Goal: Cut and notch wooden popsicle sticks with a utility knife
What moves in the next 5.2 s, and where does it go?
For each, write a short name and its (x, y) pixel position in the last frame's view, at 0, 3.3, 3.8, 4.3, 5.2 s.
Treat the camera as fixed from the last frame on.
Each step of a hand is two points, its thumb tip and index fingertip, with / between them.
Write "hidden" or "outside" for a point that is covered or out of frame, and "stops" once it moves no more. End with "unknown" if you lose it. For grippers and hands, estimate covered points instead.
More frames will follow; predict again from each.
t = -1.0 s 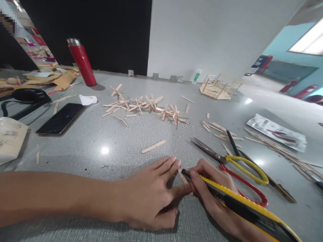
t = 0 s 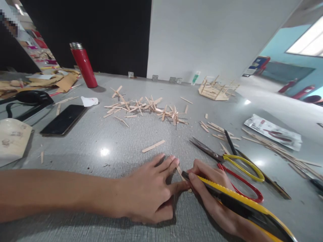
large yellow utility knife: (239, 206) (236, 201) (240, 198) (243, 195) (232, 197)
notched popsicle stick: (182, 174) (176, 184) (176, 184) (178, 178) (178, 178)
wooden popsicle stick: hidden (148, 194) (148, 194) (146, 197) (151, 203)
left hand: (177, 208)/(191, 179) (180, 203)/(187, 181) (181, 203)/(187, 180) (183, 200)/(189, 165) (192, 205)/(185, 161)
right hand: (188, 171)/(199, 186) (184, 171)/(192, 190) unknown

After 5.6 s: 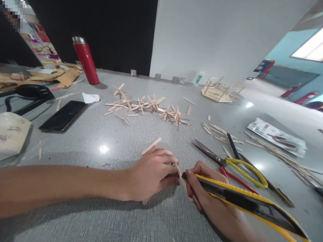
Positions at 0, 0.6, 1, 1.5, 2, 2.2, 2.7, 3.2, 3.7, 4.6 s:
large yellow utility knife: (243, 200) (244, 206) (243, 206) (243, 204) (242, 204) (243, 204) (242, 203) (232, 208) (222, 214) (213, 212)
notched popsicle stick: (182, 181) (182, 182) (181, 180) (181, 180) (181, 180) (181, 180) (182, 179) (179, 179) (175, 179) (185, 184)
wooden popsicle stick: (145, 201) (140, 208) (136, 208) (140, 205) (140, 205) (140, 205) (140, 205) (139, 206) (140, 211) (143, 201)
left hand: (181, 180)/(180, 176) (178, 180)/(175, 183) (176, 181)/(176, 184) (177, 184)/(173, 187) (178, 185)/(174, 187) (178, 185)/(174, 188) (178, 185)/(177, 187) (179, 184)/(175, 189) (165, 177)/(167, 184) (188, 187)/(171, 190)

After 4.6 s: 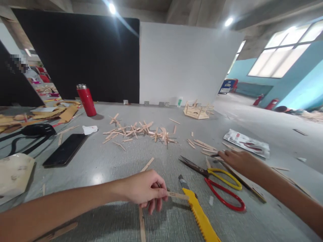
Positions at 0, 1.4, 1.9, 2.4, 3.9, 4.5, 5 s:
slim gold and black craft knife: (246, 184) (245, 186) (223, 217) (208, 222) (197, 225) (207, 223) (210, 220)
notched popsicle stick: (173, 195) (170, 195) (167, 204) (166, 205) stops
left hand: (175, 197)/(163, 203) (168, 197)/(160, 204) (162, 202)/(157, 211) (162, 204)/(154, 211) stops
right hand: (220, 154)/(221, 150) (209, 173)/(212, 180) (178, 199)/(179, 213) (172, 200)/(180, 219) (171, 208)/(180, 223) (174, 206)/(184, 219) (174, 215)/(176, 217)

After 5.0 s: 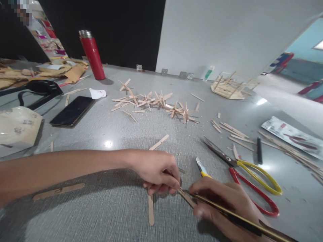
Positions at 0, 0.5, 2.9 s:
slim gold and black craft knife: (237, 218) (283, 179) (267, 163)
notched popsicle stick: (183, 194) (210, 195) (223, 207)
left hand: (179, 189)/(169, 195) (199, 189)/(187, 206) (212, 212)/(192, 228)
right hand: (193, 204)/(193, 205) (236, 180)/(224, 184) (228, 180)/(244, 210)

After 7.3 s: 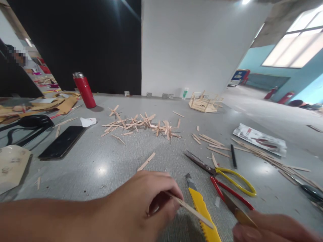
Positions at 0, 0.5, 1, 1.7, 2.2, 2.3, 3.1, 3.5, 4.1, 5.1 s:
slim gold and black craft knife: hidden hidden (194, 215) (208, 211) (199, 189) (196, 187) (192, 172) (180, 159) (175, 159) (195, 175)
notched popsicle stick: (185, 205) (167, 198) (164, 197) (164, 199) (164, 198) (162, 197) (164, 183) stops
left hand: (180, 203)/(181, 213) (166, 192)/(160, 201) (165, 190)/(155, 199) (164, 192)/(154, 199) (164, 190)/(155, 199) (162, 191)/(154, 200) (164, 182)/(156, 189) (162, 182)/(156, 190) (163, 184)/(157, 190) (165, 183)/(157, 188)

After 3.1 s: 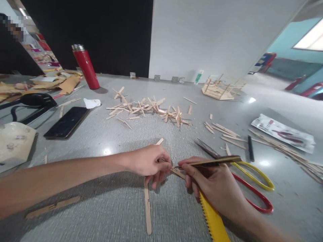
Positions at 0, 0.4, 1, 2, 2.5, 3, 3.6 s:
slim gold and black craft knife: (209, 163) (196, 148) (189, 148) (213, 166) (214, 173) (203, 153) (192, 152)
right hand: (180, 162)/(179, 170) (176, 156)/(181, 170) (175, 153)/(178, 168) (185, 164)/(181, 167) (183, 166)/(179, 170) (178, 156)/(180, 169) (176, 156)/(180, 171)

